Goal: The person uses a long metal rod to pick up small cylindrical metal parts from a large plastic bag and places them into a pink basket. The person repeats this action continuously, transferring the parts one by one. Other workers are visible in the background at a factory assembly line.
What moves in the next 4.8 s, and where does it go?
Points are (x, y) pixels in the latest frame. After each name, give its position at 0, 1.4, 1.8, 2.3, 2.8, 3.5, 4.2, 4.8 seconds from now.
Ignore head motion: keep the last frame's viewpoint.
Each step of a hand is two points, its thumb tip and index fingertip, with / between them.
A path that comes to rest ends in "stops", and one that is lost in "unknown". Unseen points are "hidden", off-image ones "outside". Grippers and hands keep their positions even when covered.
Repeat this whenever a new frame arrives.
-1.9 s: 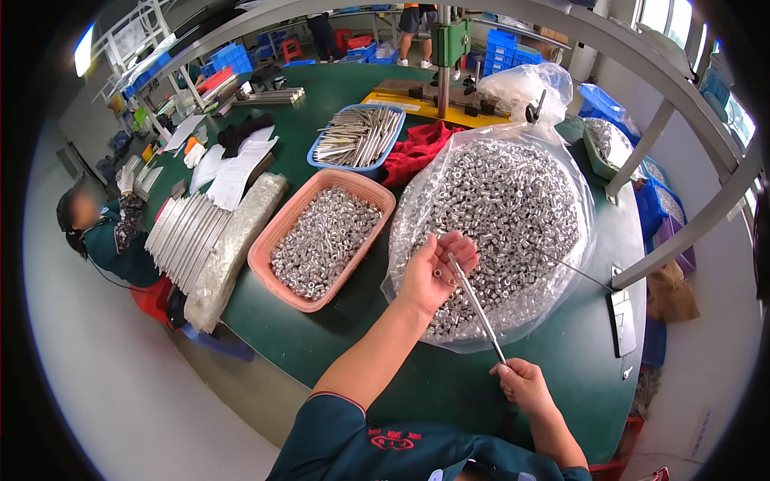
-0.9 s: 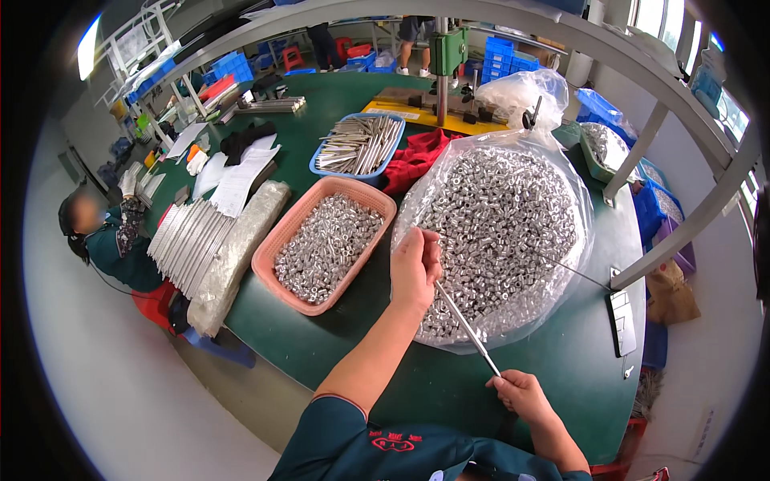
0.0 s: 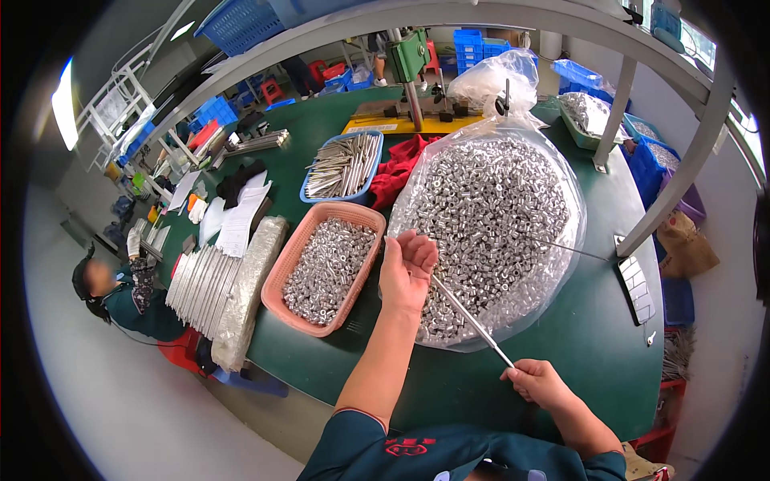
long metal rod: (474, 322) (513, 281) (505, 289) (482, 305) stops
handful of small metal cylinders: hidden hidden (462, 277) (432, 272) (433, 275) (439, 277) (432, 274) (428, 277)
left hand: (385, 238)/(411, 232) (495, 291)/(499, 266) (481, 286)/(470, 274) (433, 247)/(444, 253) (434, 249)/(445, 255) (439, 252)/(447, 255) (432, 251)/(449, 255) (434, 258)/(449, 262)
right hand: (510, 372)/(503, 380) (532, 346)/(524, 353) (526, 350)/(520, 359) (515, 361)/(512, 367) (515, 363)/(513, 367) (517, 362)/(516, 367) (515, 361)/(516, 362) (521, 359)/(523, 360)

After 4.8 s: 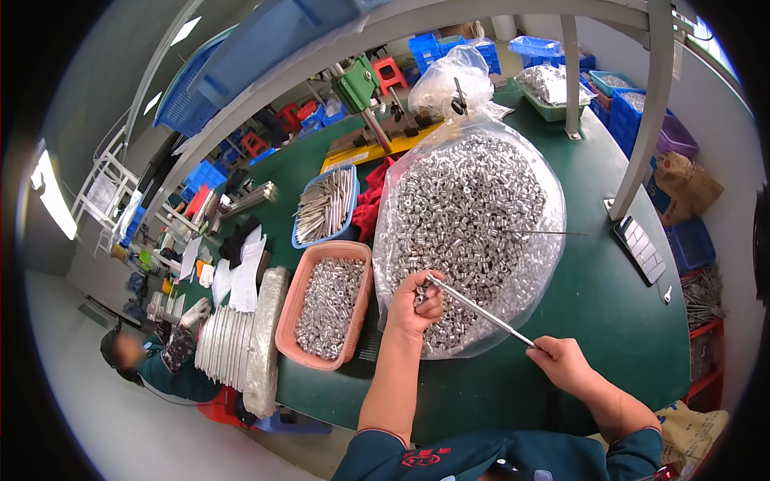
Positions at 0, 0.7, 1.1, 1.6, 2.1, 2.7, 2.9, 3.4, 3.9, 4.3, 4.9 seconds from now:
handful of small metal cylinders: (421, 293) (430, 290) (434, 290) (440, 294) (420, 291) (425, 293) (422, 291) (424, 294) (429, 294) (434, 294) (448, 299)
left hand: (422, 274)/(438, 274) (423, 266)/(437, 270) (424, 267)/(438, 271) (429, 267)/(449, 271) (421, 273)/(434, 269) (425, 269)/(440, 276) (414, 265)/(438, 273) (416, 265)/(442, 269) (426, 268)/(446, 269) (425, 267)/(447, 270) (447, 270)/(463, 275)
right hand: (531, 353)/(535, 352) (526, 360)/(521, 368) (525, 358)/(520, 367) (528, 355)/(521, 366) (528, 358)/(521, 367) (531, 355)/(531, 356) (528, 357)/(527, 361) (530, 356)/(527, 360) (530, 355)/(528, 359) (528, 358)/(522, 371) (527, 354)/(522, 367)

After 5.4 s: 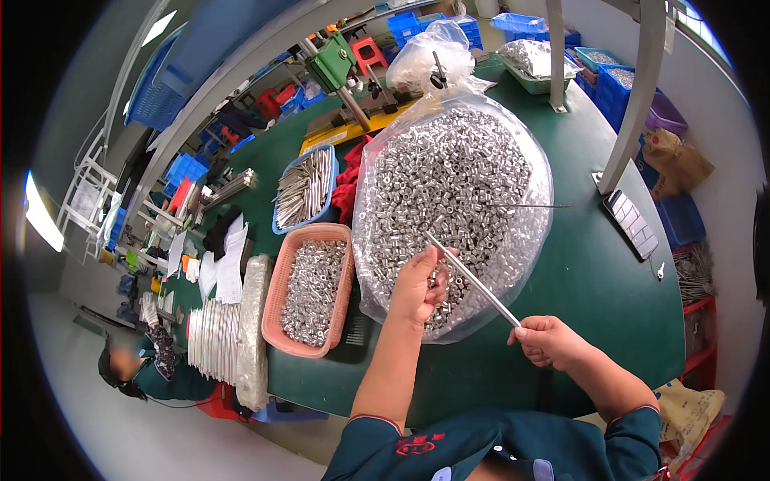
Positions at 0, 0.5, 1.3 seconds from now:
handful of small metal cylinders: (433, 278) (399, 269) (401, 275)
left hand: (423, 248)/(444, 256) (392, 246)/(407, 241) (399, 249)/(418, 260)

